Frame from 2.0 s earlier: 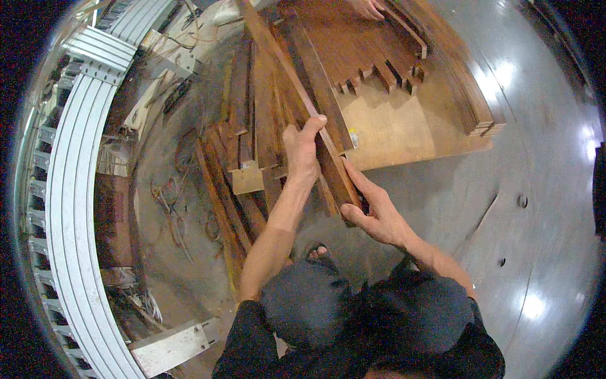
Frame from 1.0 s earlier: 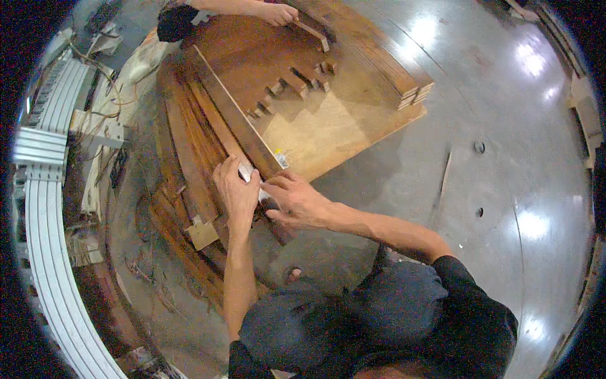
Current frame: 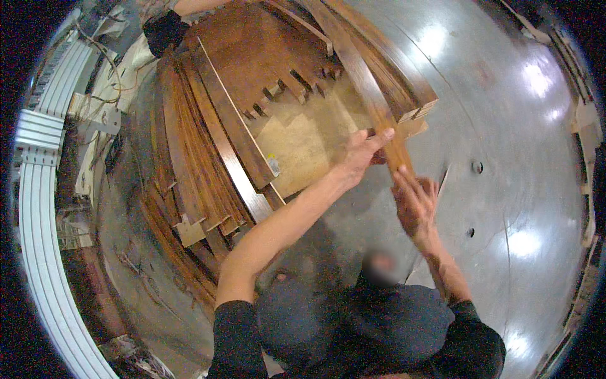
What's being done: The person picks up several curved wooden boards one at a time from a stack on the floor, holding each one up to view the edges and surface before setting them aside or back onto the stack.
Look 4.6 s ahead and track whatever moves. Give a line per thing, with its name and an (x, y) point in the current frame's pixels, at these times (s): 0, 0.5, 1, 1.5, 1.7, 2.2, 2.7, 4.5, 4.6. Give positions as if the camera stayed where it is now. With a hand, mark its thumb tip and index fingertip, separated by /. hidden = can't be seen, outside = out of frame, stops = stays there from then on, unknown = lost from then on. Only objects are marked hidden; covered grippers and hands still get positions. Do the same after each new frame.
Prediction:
brown wooden board with dark knots: (358, 71) (349, 100) (386, 119) (376, 139) (380, 148) (386, 168) (385, 178) (395, 144) (396, 146)
left hand: (388, 135)/(385, 133) (367, 197)/(350, 187) (339, 222)/(325, 195) (311, 256)/(301, 233) (311, 264)/(301, 241) (300, 276)/(292, 256) (290, 283)/(285, 265) (278, 181)/(295, 170) (278, 182)/(295, 171)
right hand: (397, 188)/(397, 174) (387, 163)/(393, 137) (371, 161)/(373, 155) (378, 161)/(376, 146) (407, 132)/(404, 124) (444, 121)/(439, 116) (467, 106)/(469, 89) (460, 132)/(454, 123) (459, 132)/(453, 123)

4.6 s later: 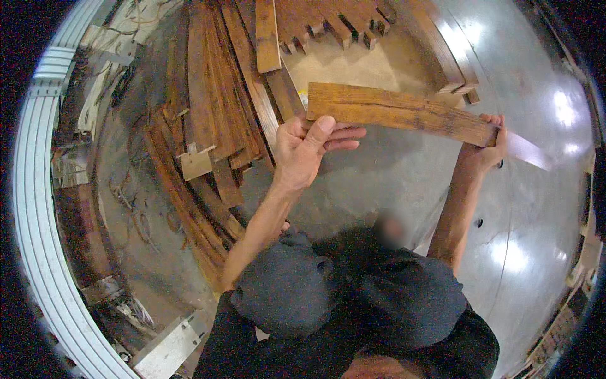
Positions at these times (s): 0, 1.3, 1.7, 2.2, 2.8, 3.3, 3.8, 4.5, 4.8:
brown wooden board with dark knots: (441, 117) (459, 150) (523, 171) (514, 157) (267, 112) (166, 116) (237, 61) (292, 45) (292, 45)
left hand: (327, 114)/(345, 109) (337, 200)/(334, 172) (303, 224)/(296, 197) (293, 231)/(286, 202) (267, 221)/(237, 198) (244, 154)/(239, 145) (272, 108)/(242, 92) (274, 99)/(253, 76) (283, 102)/(266, 76)
right hand: (503, 125)/(499, 115) (535, 121)/(534, 105) (541, 98)/(547, 87) (527, 94)/(533, 87) (498, 80)/(495, 58) (325, 167)/(321, 150) (281, 189)/(278, 159) (475, 86)/(485, 83) (473, 82)/(468, 84)

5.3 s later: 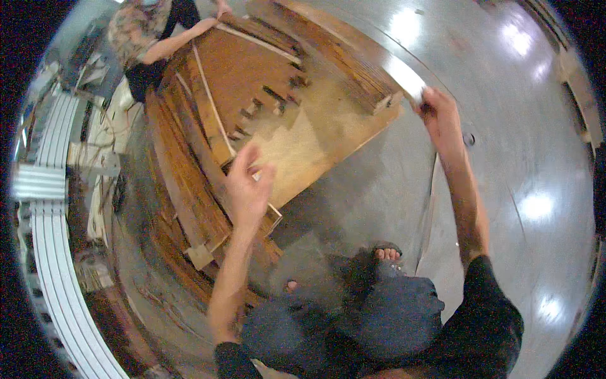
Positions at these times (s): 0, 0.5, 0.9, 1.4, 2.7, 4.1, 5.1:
long brown wooden board: (355, 40) (340, 108) (355, 165) (354, 176) (299, 96) (324, 120) (179, 196)
left hand: (272, 163)/(255, 144) (332, 194)/(319, 176) (272, 268)/(259, 248) (266, 299)/(252, 282) (300, 198)/(271, 177) (324, 153)/(313, 151) (228, 225)/(219, 216)
right hand: (423, 91)/(421, 96) (356, 213)/(346, 184) (450, 65)/(441, 61) (448, 70)/(433, 61) (317, 204)/(312, 156) (342, 192)/(334, 174) (290, 203)/(285, 196)

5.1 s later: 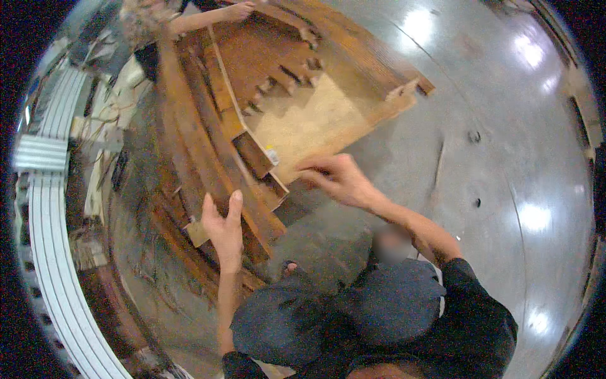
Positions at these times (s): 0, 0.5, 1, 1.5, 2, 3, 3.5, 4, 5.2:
brown wooden board with dark knots: (222, 147) (209, 150) (225, 153) (226, 153) (202, 155) (210, 145) stops
long brown wooden board: (192, 152) (173, 152) (173, 152) (173, 152) (173, 152) hidden hidden hidden hidden
golden-brown streaked wooden board: hidden hidden hidden hidden (374, 30) (367, 45) (452, 83) (440, 85) (332, 121)
left hand: (237, 192)/(228, 183) (244, 183)/(232, 180) (275, 213)/(239, 199) (275, 213)/(244, 198) (245, 205)/(234, 195) (229, 196)/(211, 178) (231, 190)/(207, 178) (416, 180)/(394, 126) (258, 252)/(245, 229)
right hand: (305, 174)/(300, 167) (322, 174)/(319, 170) (242, 158)/(239, 157) (251, 150)/(244, 153) (333, 104)/(328, 94) (405, 101)/(408, 92) (473, 154)/(464, 151) (389, 194)/(404, 162) (378, 83)/(366, 81)

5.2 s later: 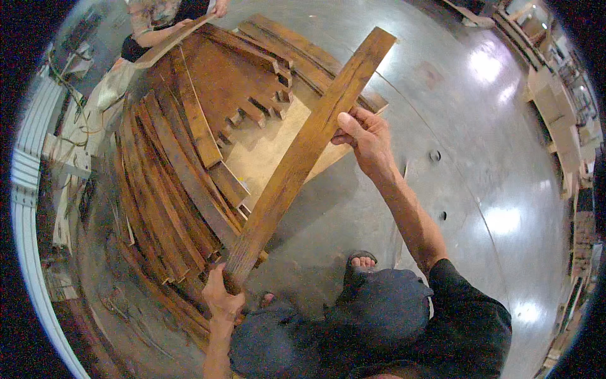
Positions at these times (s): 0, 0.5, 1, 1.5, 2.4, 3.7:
golden-brown streaked wooden board: (305, 153) (317, 169) (344, 133) (327, 151) (327, 162) (126, 204)
left hand: (239, 285)/(223, 263) (235, 299)/(222, 278) (294, 251)/(270, 212) (212, 213)/(216, 200) (238, 213)/(211, 187) (195, 282)/(174, 275)
right hand: (343, 115)/(332, 114) (395, 70)/(388, 63) (350, 116)/(322, 108) (400, 109)/(384, 86) (394, 119)/(386, 115) (343, 124)/(348, 106)

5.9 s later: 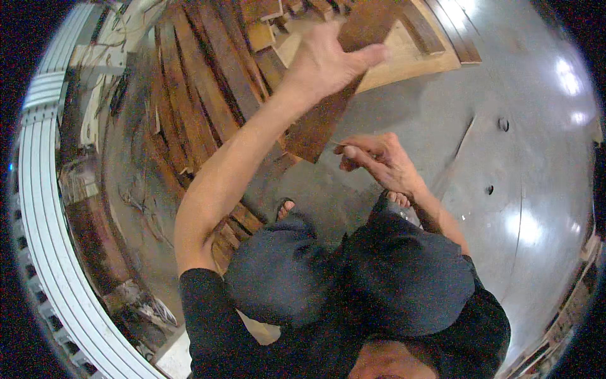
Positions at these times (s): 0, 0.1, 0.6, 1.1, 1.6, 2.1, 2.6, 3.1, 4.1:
dark brown wooden board: (365, 33) (368, 28) (265, 105) (147, 231) hidden hidden hidden hidden hidden
glossy amber wooden board: hidden hidden hidden hidden (446, 10) (445, 11) (468, 29) (445, 49) (408, 83)
left hand: (389, 54)/(364, 33) (392, 68)/(365, 40) (269, 231)/(207, 170) (186, 249)/(181, 249) (211, 225)/(204, 229) (208, 241)/(200, 244) (201, 166)/(192, 154) (436, 126)/(434, 93) (316, 146)/(321, 101)
right hand: (344, 156)/(341, 151) (351, 149)/(353, 142) (382, 103)/(379, 96) (374, 141)/(366, 128) (470, 88)/(474, 78) (476, 75)/(475, 60) (492, 82)/(476, 82) (445, 84)/(421, 87) (466, 89)/(459, 79)

